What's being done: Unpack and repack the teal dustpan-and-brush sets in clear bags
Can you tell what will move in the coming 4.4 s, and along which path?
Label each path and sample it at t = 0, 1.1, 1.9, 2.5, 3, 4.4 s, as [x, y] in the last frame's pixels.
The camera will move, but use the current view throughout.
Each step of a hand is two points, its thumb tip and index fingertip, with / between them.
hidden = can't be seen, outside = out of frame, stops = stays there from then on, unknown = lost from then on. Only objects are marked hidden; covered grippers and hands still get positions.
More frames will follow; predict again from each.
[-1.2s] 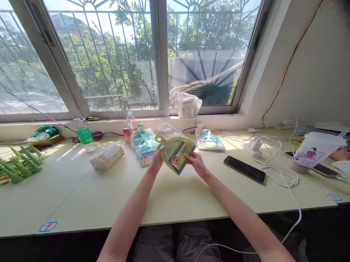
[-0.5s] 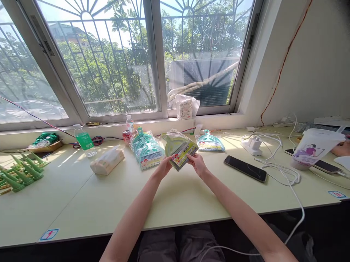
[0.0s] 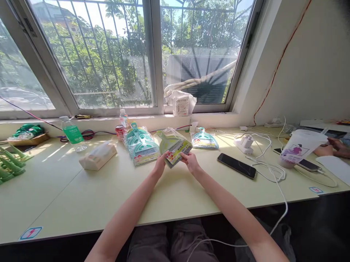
left hand: [170, 150]/[171, 149] [175, 153]/[176, 149] [164, 150]/[162, 145] [161, 155]/[161, 154] [172, 154]/[170, 154] [169, 153]/[168, 151]
right hand: [179, 152]/[180, 151] [184, 148]/[185, 148] [183, 150]/[179, 151] [183, 151]/[178, 149] [189, 146]/[184, 144] [186, 155]/[185, 148]

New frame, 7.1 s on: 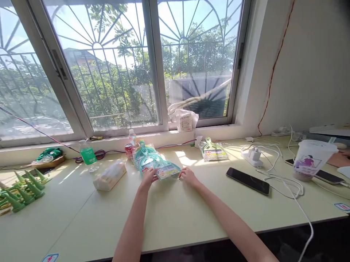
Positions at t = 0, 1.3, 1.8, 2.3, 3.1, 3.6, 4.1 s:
teal dustpan: [163, 168] [174, 166] [173, 174] [183, 161] [178, 166] [184, 176] [188, 178]
small teal hand brush: [163, 168] [175, 167] [175, 175] [185, 162] [179, 167] [185, 178] [183, 180]
yellow printed label card: [168, 172] [183, 170] [184, 176] [193, 165] [190, 164] [267, 177] [267, 177]
clear plastic bag: [161, 167] [168, 164] [148, 165] [126, 166] [137, 180] stops
right hand: [183, 173]/[178, 177] [182, 167]/[185, 162] [181, 171]/[180, 165] [192, 162]/[193, 158] [190, 161]/[190, 165] unknown

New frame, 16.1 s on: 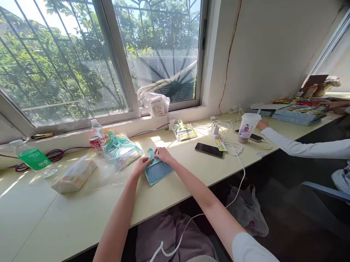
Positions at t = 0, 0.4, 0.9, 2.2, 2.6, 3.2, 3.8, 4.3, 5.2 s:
teal dustpan: [157, 169] [162, 168] [161, 168] [154, 157] [155, 156] [156, 156] [154, 156] [150, 151] [158, 148]
small teal hand brush: [156, 167] [161, 168] [161, 168] [155, 158] [156, 158] [157, 157] [154, 157] [150, 152] [158, 148]
yellow printed label card: [221, 145] [221, 145] [221, 145] [194, 156] [204, 162] [195, 158] [159, 157] [153, 155] [162, 151]
clear plastic bag: [108, 175] [108, 175] [108, 175] [108, 175] [108, 175] [108, 175] [108, 175] [108, 175] [113, 165]
left hand: [155, 159]/[152, 162] [158, 160]/[159, 161] [157, 164]/[158, 164] [153, 159]/[150, 155] [151, 158]/[149, 155] [153, 160]/[150, 153] [151, 156]/[152, 155] [149, 158]/[146, 153] [128, 163]/[133, 159]

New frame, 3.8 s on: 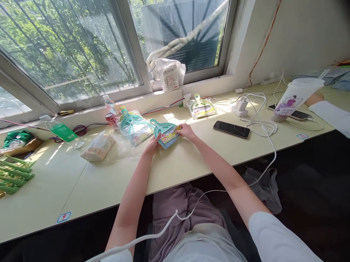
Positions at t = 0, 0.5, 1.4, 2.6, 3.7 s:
teal dustpan: [166, 133] [161, 128] [170, 125] [164, 133] [162, 129]
small teal hand brush: [166, 134] [162, 129] [170, 125] [164, 133] [162, 129]
yellow printed label card: [171, 135] [165, 132] [174, 128] [168, 135] [166, 132]
clear plastic bag: [125, 149] [125, 149] [126, 141] [132, 131] [149, 123]
left hand: [162, 133]/[164, 132] [161, 135]/[158, 130] [140, 139]/[145, 135] [142, 134]/[144, 132] [145, 128]/[136, 127]
right hand: [175, 132]/[176, 132] [174, 126]/[177, 125] [177, 128]/[177, 126] [171, 135]/[170, 132] [168, 132]/[169, 131]

